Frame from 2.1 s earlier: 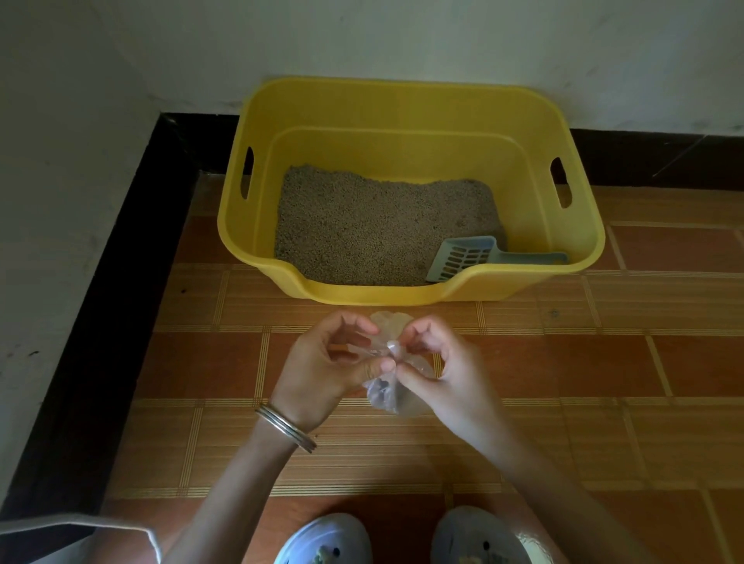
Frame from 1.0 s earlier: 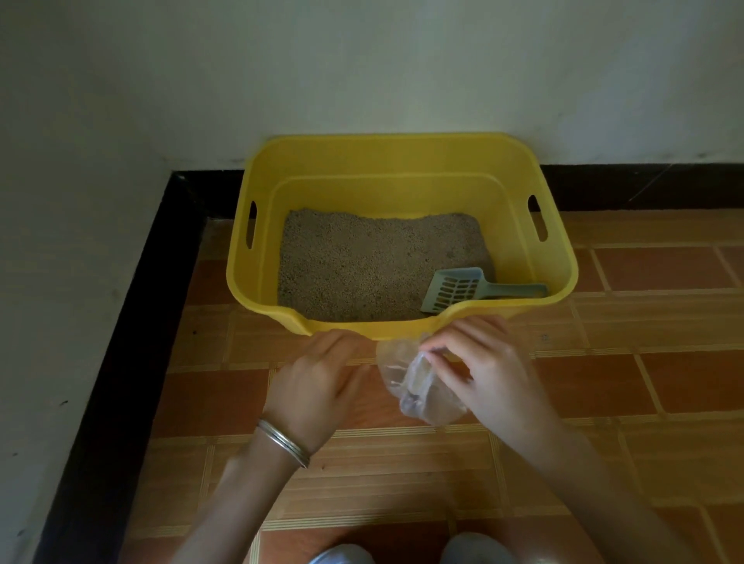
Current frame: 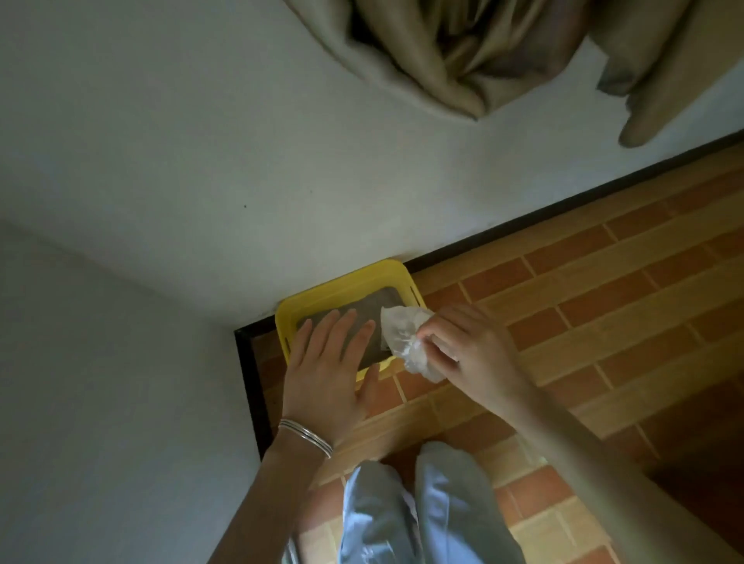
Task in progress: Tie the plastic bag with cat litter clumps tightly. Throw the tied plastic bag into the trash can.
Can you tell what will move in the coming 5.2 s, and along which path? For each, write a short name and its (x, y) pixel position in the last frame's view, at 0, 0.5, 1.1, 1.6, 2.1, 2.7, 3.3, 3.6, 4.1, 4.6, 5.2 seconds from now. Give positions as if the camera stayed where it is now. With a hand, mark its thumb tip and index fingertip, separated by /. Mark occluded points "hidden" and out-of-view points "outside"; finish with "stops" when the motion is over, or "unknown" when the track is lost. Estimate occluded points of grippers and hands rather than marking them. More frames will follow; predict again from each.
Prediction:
small translucent plastic bag of litter clumps: (410, 341) (488, 365) (656, 411) outside outside outside outside outside outside outside outside
left hand: (371, 363)/(364, 326) (486, 390)/(465, 294) outside outside unknown
right hand: (423, 339)/(423, 340) outside/(725, 349) unknown

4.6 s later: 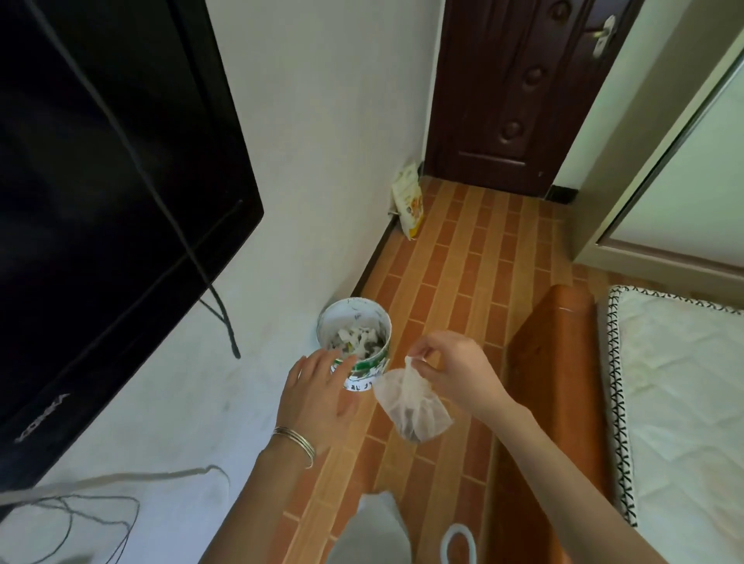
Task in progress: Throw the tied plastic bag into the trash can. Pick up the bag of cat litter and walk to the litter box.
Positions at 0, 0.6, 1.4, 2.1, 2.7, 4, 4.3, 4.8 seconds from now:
small translucent plastic bag of litter clumps: (412, 404) (381, 316) (358, 321) (362, 334) (362, 334) hidden hidden hidden
left hand: (357, 388)/(351, 366) (347, 279)/(337, 278) (342, 260)/(328, 250) (358, 199)/(346, 197) (417, 177)/(407, 176) (443, 109)/(435, 109) (440, 97)/(431, 100) (441, 102)/(433, 102)
right hand: (415, 364)/(412, 358) (383, 248)/(378, 244) (357, 245)/(350, 240) (388, 181)/(383, 167) (445, 165)/(440, 155) (473, 99)/(468, 88) (465, 90)/(459, 80) (461, 85)/(454, 76)

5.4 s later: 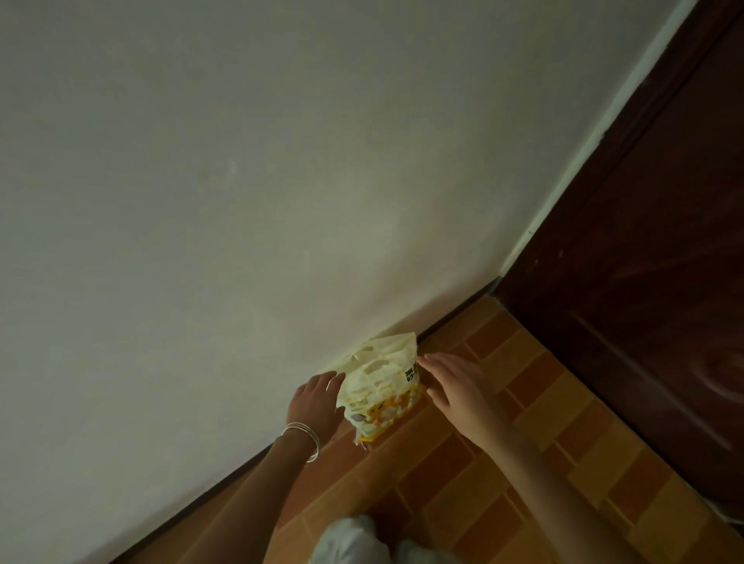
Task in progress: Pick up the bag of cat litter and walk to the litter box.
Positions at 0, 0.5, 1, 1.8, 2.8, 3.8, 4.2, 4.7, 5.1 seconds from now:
yellow and white cat litter bag: (381, 387) (376, 390) (384, 406) (373, 385) hidden hidden hidden hidden hidden
left hand: (346, 400)/(344, 366) (341, 412)/(340, 383) (344, 431)/(341, 411) (227, 386)/(208, 381) unknown
right hand: (429, 402)/(419, 365) (394, 359)/(387, 335) (405, 378)/(408, 371) (449, 302)/(471, 293) unknown

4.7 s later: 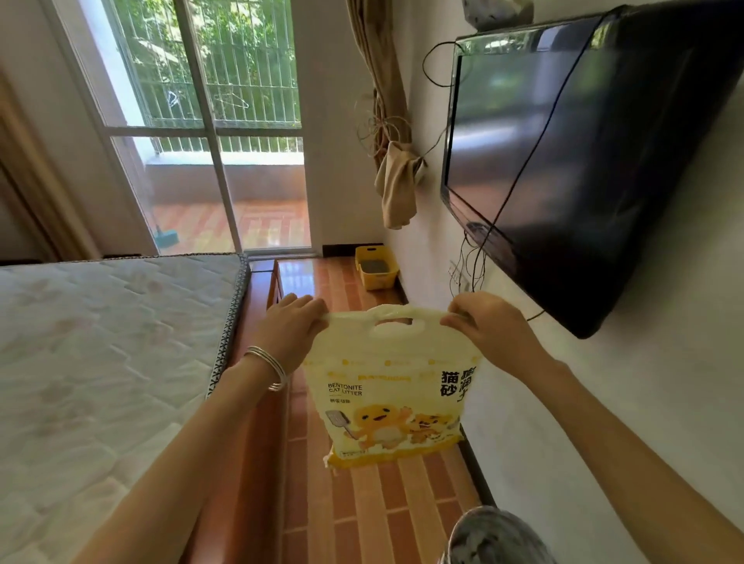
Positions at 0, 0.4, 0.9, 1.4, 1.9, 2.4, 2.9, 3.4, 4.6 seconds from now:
yellow and white cat litter bag: (391, 385) (356, 323) (321, 253) (327, 222) (339, 196) (328, 180) (318, 166) (322, 157) (304, 140)
left hand: (322, 323)/(317, 320) (310, 263)/(305, 265) (289, 214)/(286, 216) (299, 192)/(297, 191) (311, 174)/(310, 175) (306, 160)/(305, 161) (300, 149)/(299, 151) (303, 145)/(302, 146) (294, 132)/(294, 133)
right hand: (442, 316)/(457, 322) (397, 263)/(407, 265) (354, 213)/(363, 216) (354, 186)/(361, 189) (358, 167)/(364, 169) (344, 154)/(350, 158) (335, 147)/(339, 149) (335, 140)/(338, 142) (315, 124)/(318, 128)

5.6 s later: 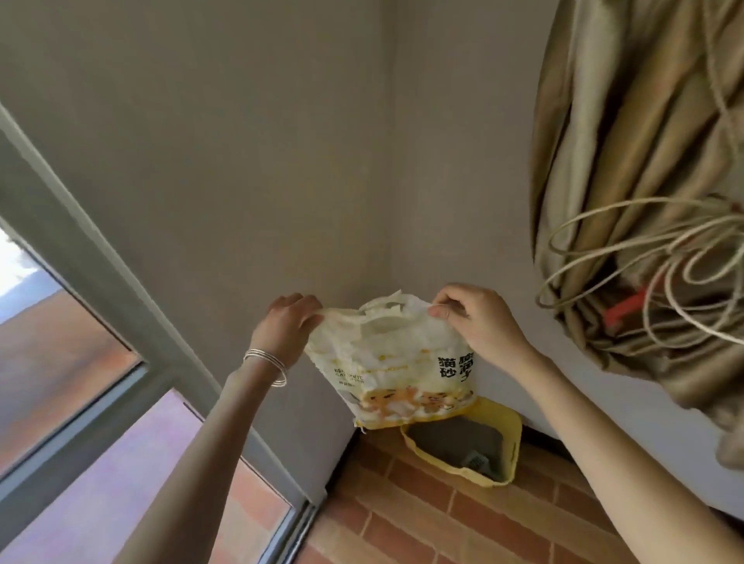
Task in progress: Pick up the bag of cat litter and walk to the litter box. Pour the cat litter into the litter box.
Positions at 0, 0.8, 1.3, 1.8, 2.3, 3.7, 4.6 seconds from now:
yellow and white cat litter bag: (396, 363) (442, 449) (420, 450) (429, 478) (437, 472) (445, 446) (438, 478)
left hand: (317, 312)/(317, 313) (400, 383)/(391, 361) (393, 419)/(390, 406) (419, 455)/(416, 449) (426, 452)/(417, 430) (412, 502)/(410, 473) (406, 523)/(409, 493)
right hand: (426, 308)/(433, 316) (468, 401)/(473, 407) (436, 439)/(437, 444) (453, 467)/(454, 470) (460, 469)/(487, 451) (449, 516)/(469, 497) (448, 528)/(467, 506)

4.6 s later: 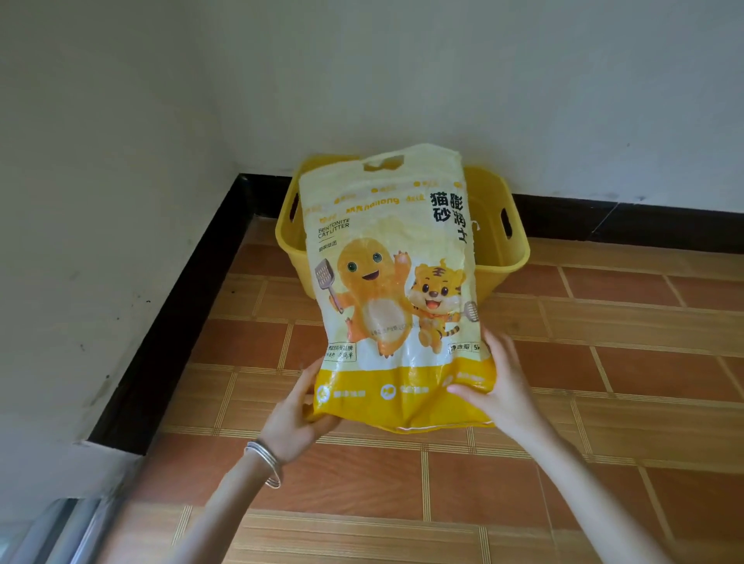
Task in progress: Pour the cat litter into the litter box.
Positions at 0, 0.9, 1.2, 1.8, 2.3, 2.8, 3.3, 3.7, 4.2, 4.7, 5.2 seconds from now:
yellow and white cat litter bag: (394, 291) (396, 164) (401, 183) (405, 167) (412, 76) outside outside (421, 23) (426, 29) outside outside
left hand: (345, 420)/(334, 355) (338, 282)/(328, 236) (320, 243)/(317, 212) (319, 202)/(307, 167) (326, 89)/(309, 60) outside outside (328, 5)/(308, 4) (319, 4)/(305, 7) outside outside
right hand: (446, 386)/(473, 322) (486, 280)/(485, 184) (495, 253)/(489, 170) (506, 210)/(507, 172) (499, 68)/(508, 54) outside outside outside/(524, 23) (528, 11)/(537, 36) (554, 39)/(560, 1) outside

